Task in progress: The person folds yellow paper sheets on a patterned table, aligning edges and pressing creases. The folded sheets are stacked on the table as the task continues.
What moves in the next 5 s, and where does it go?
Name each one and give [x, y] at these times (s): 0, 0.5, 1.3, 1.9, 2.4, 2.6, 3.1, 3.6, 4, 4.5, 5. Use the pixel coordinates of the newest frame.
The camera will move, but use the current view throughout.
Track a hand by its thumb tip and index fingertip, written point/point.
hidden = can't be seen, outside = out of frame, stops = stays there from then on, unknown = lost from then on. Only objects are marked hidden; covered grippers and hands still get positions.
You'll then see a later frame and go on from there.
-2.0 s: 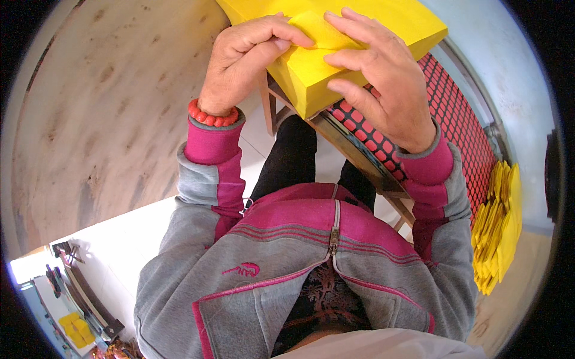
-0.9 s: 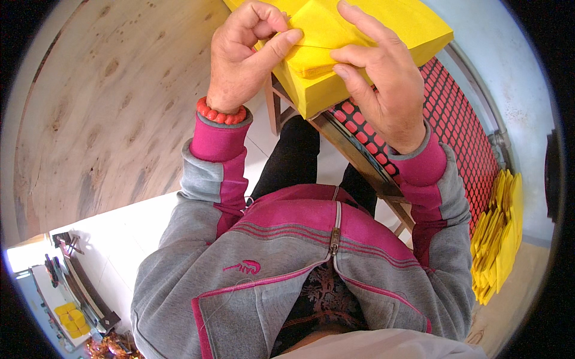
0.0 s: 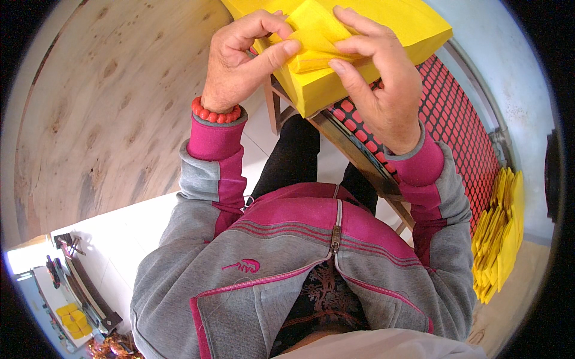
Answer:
thin bundle of yellow paper sheets: [331, 18] [328, 19] [330, 20] [326, 21] [330, 20] [328, 20] [325, 21] [328, 21] [324, 22] [323, 22] [289, 55]
left hand: [289, 47]/[286, 40] [275, 45]/[283, 39] [281, 44]/[279, 35] [271, 56]/[281, 44] [285, 46]/[284, 38] [276, 38]/[273, 30] [274, 58]/[282, 46] [272, 40]/[271, 33] [266, 43]/[271, 36] [270, 53]/[288, 44] [276, 40]/[291, 35]
right hand: [337, 61]/[345, 47] [336, 63]/[342, 51] [338, 63]/[350, 51] [336, 63]/[343, 51] [339, 65]/[349, 48] [337, 62]/[344, 47] [334, 62]/[341, 51] [337, 63]/[346, 50] [335, 64]/[342, 52] [341, 61]/[349, 47] [316, 189]/[314, 184]

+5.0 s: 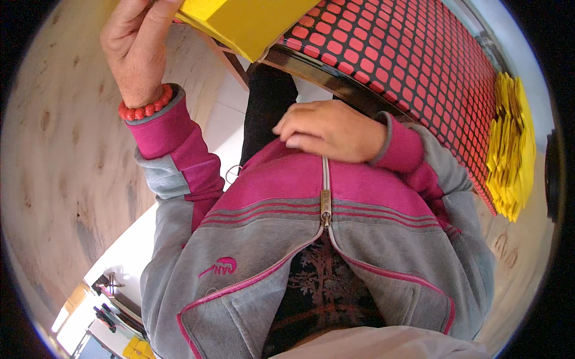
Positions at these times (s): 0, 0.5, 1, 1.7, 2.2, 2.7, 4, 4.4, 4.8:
thin bundle of yellow paper sheets: [196, 4] outside outside outside outside outside hidden outside [428, 48]
left hand: outside outside outside [186, 1]/outside [178, 10]/outside outside unknown
right hand: [296, 137]/[293, 132] [338, 73]/[343, 64] [336, 103]/[337, 99] outside outside outside outside outside [459, 39]/[452, 33]

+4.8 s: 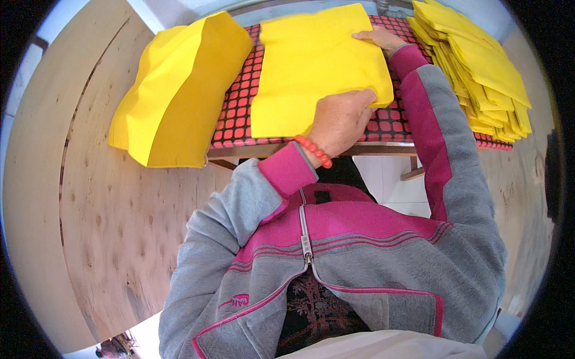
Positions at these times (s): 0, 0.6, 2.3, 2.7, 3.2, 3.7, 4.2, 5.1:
thin bundle of yellow paper sheets: [319, 70] [334, 86] [344, 83] [344, 84] [344, 88] [348, 84] stops
left hand: [369, 109]/[371, 99] [328, 52]/[330, 40] [344, 74]/[331, 42] [337, 79]/[332, 51] [342, 82]/[339, 54] [341, 85]/[340, 56] [341, 85]/[336, 56] [344, 85]/[344, 57]
right hand: [348, 32]/[345, 32] [350, 36]/[350, 32] [364, 31]/[371, 34] [368, 34]/[372, 40] [366, 48]/[366, 42] [361, 25]/[369, 31] [374, 38]/[378, 42] [394, 70]/[398, 71]

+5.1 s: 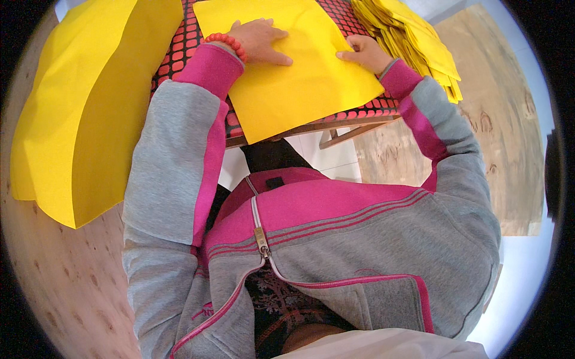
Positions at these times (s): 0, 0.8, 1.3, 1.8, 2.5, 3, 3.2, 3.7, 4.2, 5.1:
thin bundle of yellow paper sheets: [287, 65] [290, 61] [290, 62] [294, 59] [296, 57] [300, 57] [298, 56] [298, 51] [304, 51] [269, 56]
left hand: [286, 63]/[284, 33] [290, 66]/[286, 38] [288, 65]/[281, 36] [286, 63]/[274, 33] [286, 59]/[281, 28] [289, 65]/[285, 39] [290, 66]/[285, 40] [289, 61]/[278, 36] [286, 58]/[273, 35] [307, 85]/[302, 72]
right hand: [338, 48]/[340, 50] [309, 16]/[308, 14] [307, 5]/[306, 13] [302, 7]/[305, 4] [335, 26]/[331, 32] [331, 33]/[337, 27] [322, 11]/[320, 19] [313, 14]/[313, 5] [322, 14]/[322, 15] [334, 56]/[326, 52]

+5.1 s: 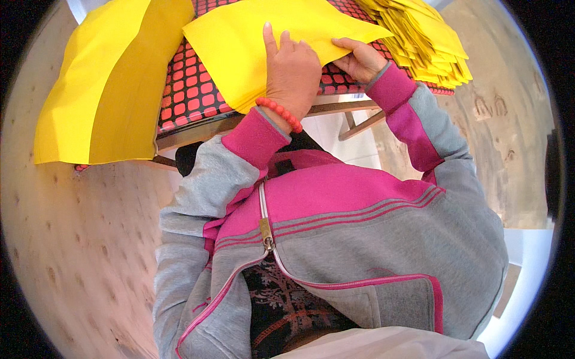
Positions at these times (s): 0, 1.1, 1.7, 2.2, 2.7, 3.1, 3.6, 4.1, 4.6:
left hand: [306, 64]/[300, 53] [217, 92]/[222, 76] [194, 64]/[195, 60] [190, 65]/[184, 66] [182, 72]/[171, 66] [181, 73]/[170, 60] [274, 66]/[268, 41] [292, 73]/[277, 40] [290, 83]/[282, 49]
right hand: [332, 37]/[325, 35] [360, 69]/[356, 61] [354, 42]/[349, 37] [347, 39]/[351, 35] [345, 44]/[352, 26] [347, 44]/[355, 28] [353, 43]/[358, 30] [355, 41]/[357, 29] [357, 38]/[362, 27]

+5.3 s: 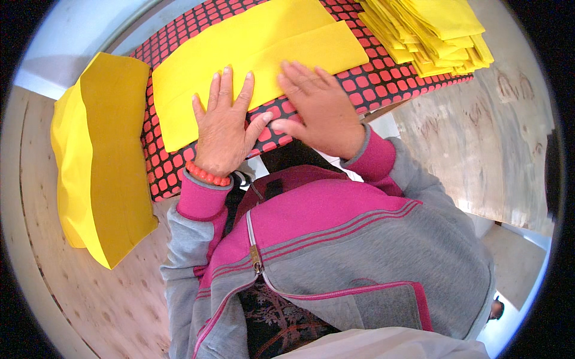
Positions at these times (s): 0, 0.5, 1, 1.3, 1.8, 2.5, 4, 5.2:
thin bundle of yellow paper sheets: [256, 61] [255, 64] [242, 65] [238, 69] [239, 71] [248, 65] [245, 91] [257, 81]
right hand: [276, 124]/[285, 77] [337, 86]/[355, 54] [304, 97]/[295, 70] [308, 93]/[296, 67] [288, 101]/[275, 73] [307, 101]/[306, 65] [298, 148]/[301, 145] [255, 126]/[252, 118]

